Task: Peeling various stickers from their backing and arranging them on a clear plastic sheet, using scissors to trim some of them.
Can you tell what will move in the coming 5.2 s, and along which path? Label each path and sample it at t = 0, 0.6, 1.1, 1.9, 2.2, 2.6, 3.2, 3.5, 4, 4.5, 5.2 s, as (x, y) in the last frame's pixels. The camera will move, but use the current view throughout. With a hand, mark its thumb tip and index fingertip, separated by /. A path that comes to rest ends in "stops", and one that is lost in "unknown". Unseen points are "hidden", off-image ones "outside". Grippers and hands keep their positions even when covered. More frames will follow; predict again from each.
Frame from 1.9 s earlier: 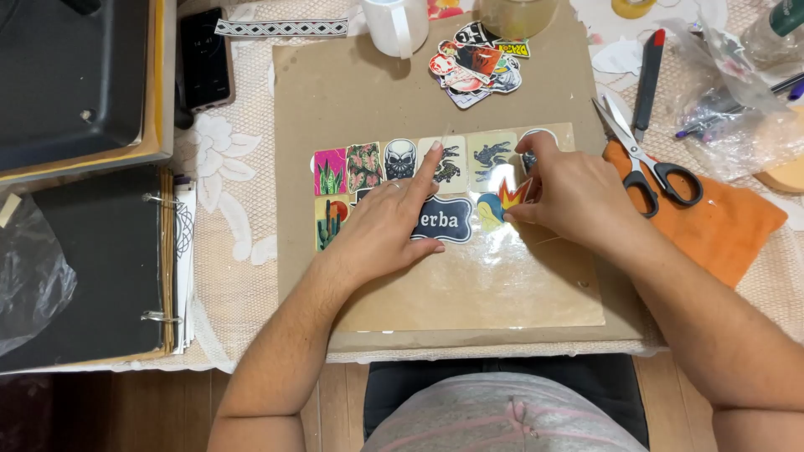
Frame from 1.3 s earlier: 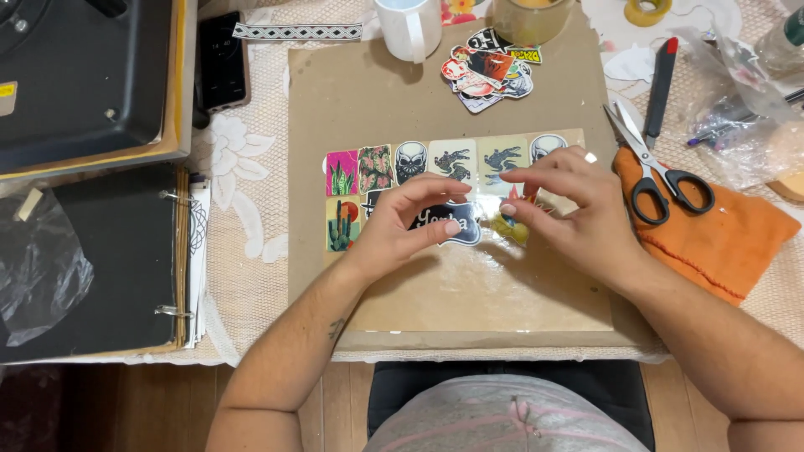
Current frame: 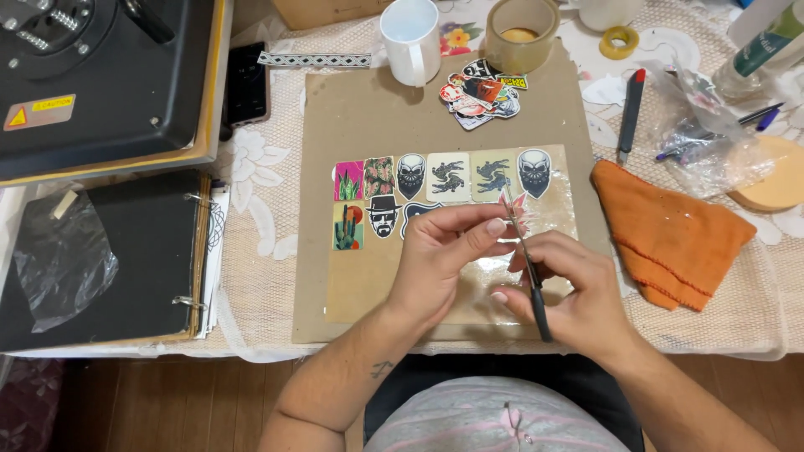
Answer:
black-handled scissors: (528, 266) (532, 257) (515, 232) (617, 178) stops
black Yerba label sticker: (416, 217) (416, 217) (416, 217) (416, 217) (420, 224) (426, 240) (478, 240) (482, 241) (485, 242) (474, 247) (437, 221)
small piece of clear tape: (509, 230) (513, 228) (501, 202) hidden hidden hidden hidden hidden hidden hidden hidden
left hand: (505, 223)/(509, 208) (509, 228)/(513, 206) (506, 218)/(507, 201) (419, 293)/(359, 219) (400, 272)/(334, 217) (434, 306)/(393, 292) (465, 290)/(450, 314) (460, 290)/(457, 301) (459, 291)/(464, 285) (446, 264)/(421, 295) (411, 257)/(346, 181)
right hand: (493, 292)/(509, 272) (503, 272)/(518, 270) (532, 250)/(532, 239) (468, 258)/(464, 210) (459, 251)/(458, 211) (467, 235)/(475, 244) (484, 230)/(494, 242) (482, 231)/(489, 241) (482, 228)/(491, 238) (482, 232)/(491, 240) (463, 213)/(457, 176)

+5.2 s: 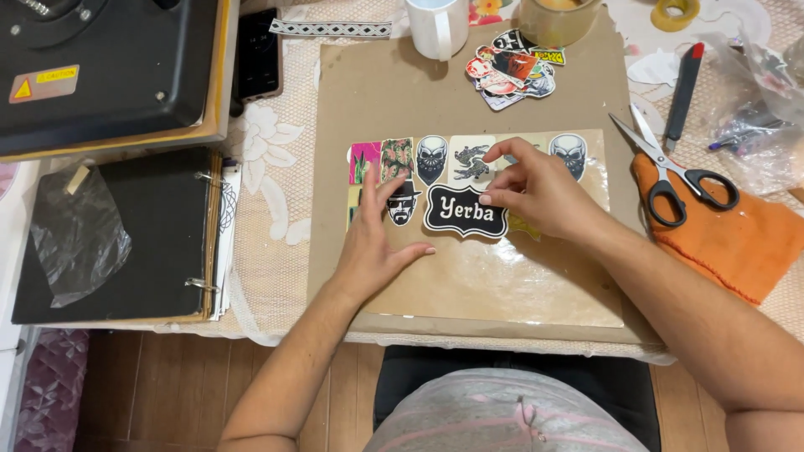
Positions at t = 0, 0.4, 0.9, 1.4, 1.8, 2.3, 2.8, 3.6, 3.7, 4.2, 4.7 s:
flame-backed creature sticker: (523, 225) (523, 225) (523, 225) (523, 225) (523, 225) (533, 205) (525, 206) stops
left hand: (434, 247)/(367, 164) (442, 254)/(403, 180) (448, 260)/(397, 179) (451, 262)/(428, 194) (464, 280)/(451, 199) (472, 301)/(482, 187) (508, 255)/(505, 161) stops
right hand: (491, 202)/(487, 161) (482, 201)/(476, 161) (476, 198)/(469, 163) (474, 196)/(467, 162) (482, 187)/(487, 153) (533, 219)/(534, 172) (540, 214)/(543, 191) (529, 214)/(532, 199) (527, 211)/(530, 201) (527, 209)/(533, 206) (525, 209)/(533, 195)

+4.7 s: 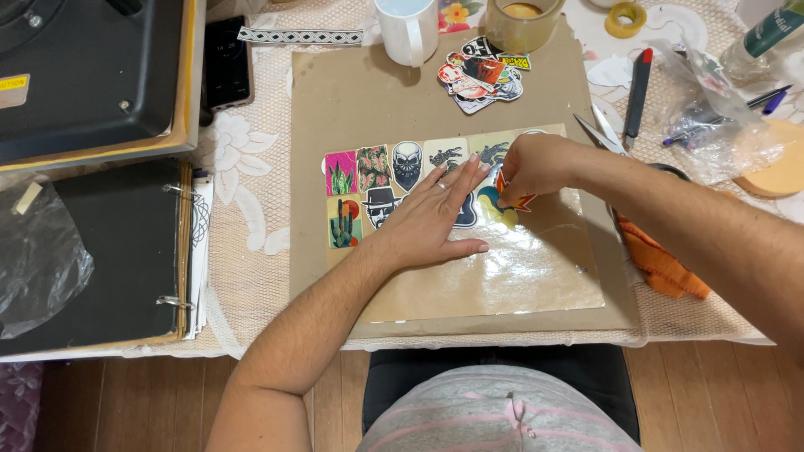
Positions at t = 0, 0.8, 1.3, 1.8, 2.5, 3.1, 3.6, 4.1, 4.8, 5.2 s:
black-handled scissors: (613, 142) (613, 142) (613, 142) (613, 142) (613, 142) (613, 142) (613, 142) (622, 150) (590, 192) (533, 204)
small piece of clear tape: hidden hidden hidden (578, 118) (522, 177) (512, 178) (512, 180) (494, 166) (489, 169) (496, 174)
left hand: (490, 250)/(480, 159) (490, 253)/(481, 159) (487, 246)/(503, 184) (508, 231)/(534, 168) (502, 209)/(534, 161) (505, 188)/(503, 165) (505, 189)/(505, 179) (483, 166)/(492, 157) (479, 161)/(486, 152) (487, 168)/(492, 161)
right hand: (502, 205)/(508, 191) (507, 205)/(521, 159) (573, 193)/(595, 168) (583, 108)/(590, 101) (533, 175)/(537, 170) (522, 181)/(527, 183) (522, 180)/(523, 176) (625, 165)/(618, 158) (544, 223)/(553, 178) (500, 237)/(511, 216)

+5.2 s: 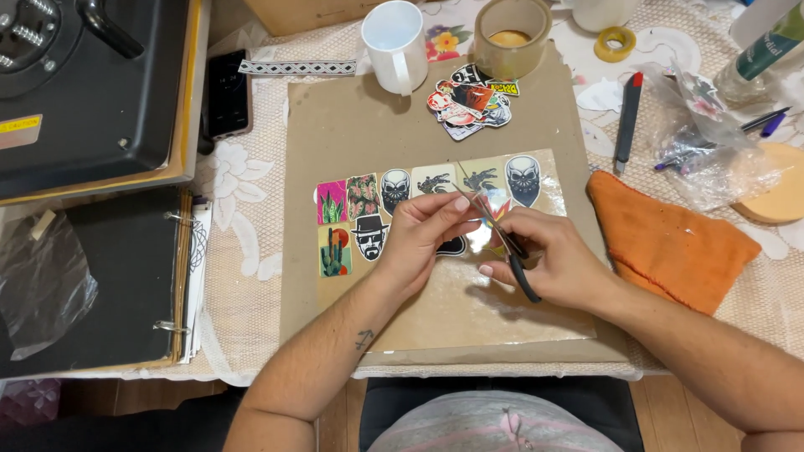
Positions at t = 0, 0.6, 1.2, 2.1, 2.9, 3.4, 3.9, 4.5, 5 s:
black-handled scissors: (506, 241) (504, 235) (501, 218) (591, 157) hidden hidden (624, 147) stops
man with hat and glasses sticker: (467, 74) (467, 74) (467, 74) (467, 74) (461, 80) (467, 82) (468, 66) (501, 214) (554, 223)
small piece of clear tape: (477, 206) (478, 207) (459, 205) hidden hidden hidden hidden hidden hidden
left hand: (467, 201)/(474, 193) (468, 201)/(475, 194) (463, 206)/(454, 194) (446, 203)/(443, 179) (451, 203)/(421, 150) (436, 204)/(401, 155) (443, 203)/(398, 158) (479, 230)/(470, 232) (466, 223)/(432, 181)
right hand: (481, 270)/(492, 248) (485, 257)/(491, 248) (508, 237)/(505, 222) (591, 175)/(591, 135) (492, 76)/(465, 71) (492, 97)/(478, 79) (474, 72)/(489, 67) (525, 216)/(512, 218) (550, 203)/(541, 189)

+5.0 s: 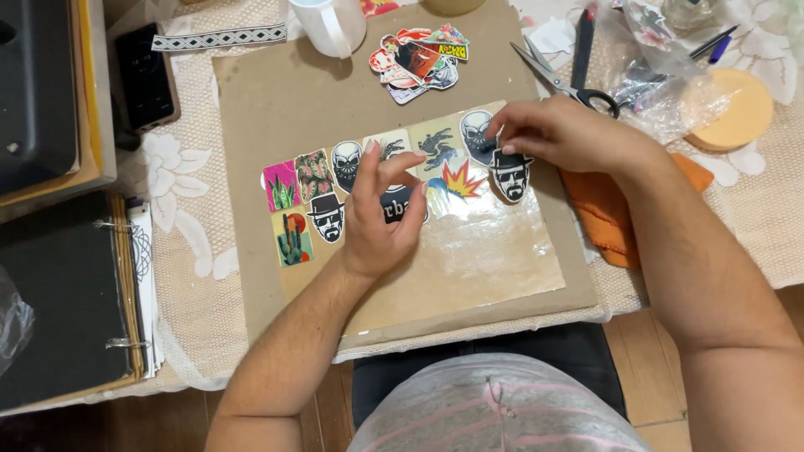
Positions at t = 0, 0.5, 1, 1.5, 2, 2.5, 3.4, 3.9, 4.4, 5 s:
man with hat and glasses sticker: (510, 173) (487, 155) (447, 214) (452, 215) (459, 212) (463, 218) (506, 174) (502, 182) (505, 178) (505, 171)
left hand: (419, 185)/(373, 143) (414, 198)/(378, 160) (451, 287)/(432, 273) (445, 294)/(426, 275) (462, 306)/(448, 296) (448, 292)/(470, 321) (467, 208)/(441, 140) (476, 225)/(459, 146) (510, 267)/(507, 169) (518, 270)/(514, 165)
right hand: (506, 153)/(496, 140) (509, 146)/(507, 146) (495, 247)/(473, 242) (492, 258)/(474, 252) (495, 268)/(475, 256) (482, 265)/(477, 259) (511, 155)/(501, 128) (507, 165)/(503, 136) (511, 163)/(505, 137) (522, 108)/(530, 99)

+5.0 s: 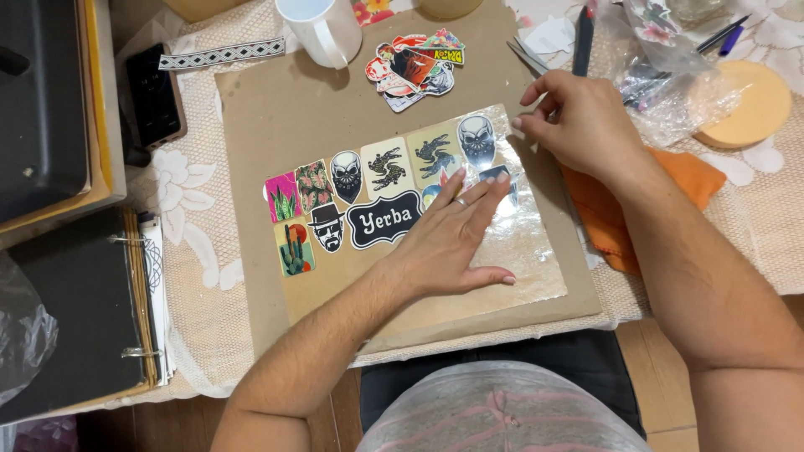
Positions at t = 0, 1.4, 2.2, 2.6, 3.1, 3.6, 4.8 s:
black and orange figure sticker: (411, 65) (397, 63) (431, 231) (430, 247) (431, 245) (433, 243) (292, 283)
left hand: (515, 282)/(507, 178) (325, 161)/(296, 129) (422, 226)/(421, 226) (418, 233)/(433, 233) (426, 226)/(441, 230) (438, 222)/(444, 229) (305, 364)/(295, 361)
right hand: (517, 118)/(526, 108) (397, 89)/(419, 60) (484, 212)/(476, 220) (473, 225)/(477, 232) (467, 231)/(476, 235) (472, 229)/(461, 235) (304, 253)/(296, 226)

